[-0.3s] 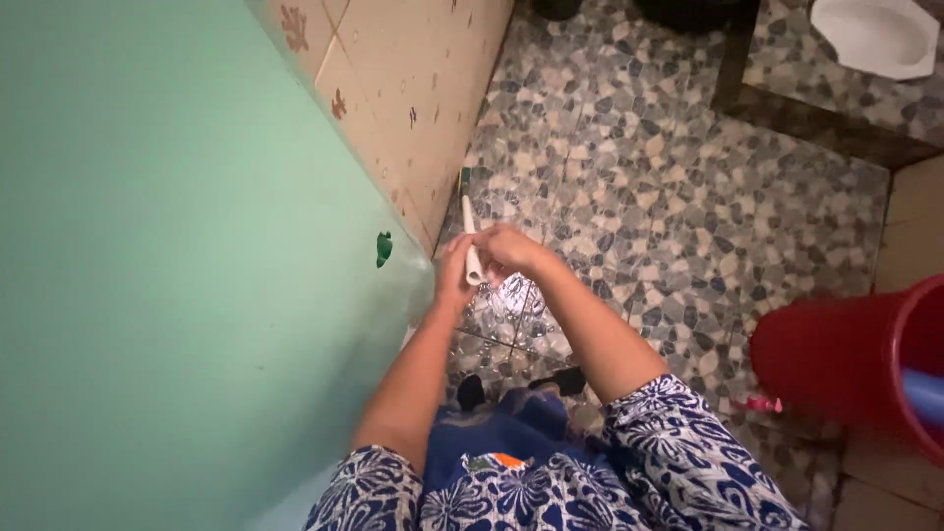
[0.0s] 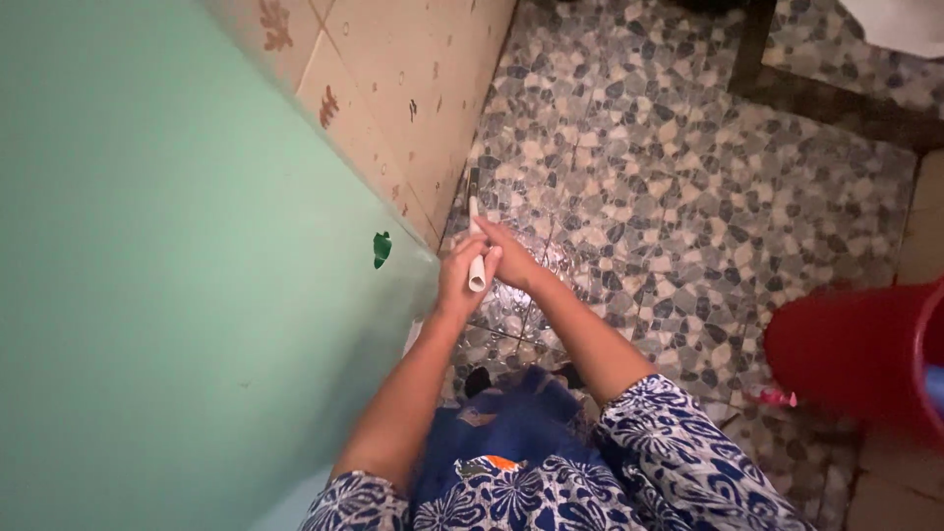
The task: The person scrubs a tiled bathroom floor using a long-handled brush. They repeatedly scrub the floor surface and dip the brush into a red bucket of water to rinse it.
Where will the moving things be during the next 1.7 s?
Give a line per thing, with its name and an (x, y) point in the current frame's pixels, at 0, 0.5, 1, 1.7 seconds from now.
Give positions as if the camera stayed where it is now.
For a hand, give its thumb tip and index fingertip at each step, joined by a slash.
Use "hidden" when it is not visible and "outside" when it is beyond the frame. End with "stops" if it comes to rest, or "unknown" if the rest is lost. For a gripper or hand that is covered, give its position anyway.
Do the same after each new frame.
white long-handled brush with green head: (475, 226) (487, 208) (487, 213) (505, 187)
left hand: (498, 251)/(488, 252) (509, 244)/(504, 245) (510, 247)/(505, 246) (512, 225)/(511, 225)
right hand: (478, 253)/(476, 218) (472, 242)/(475, 241) (475, 232)/(478, 233) (482, 223)/(488, 228)

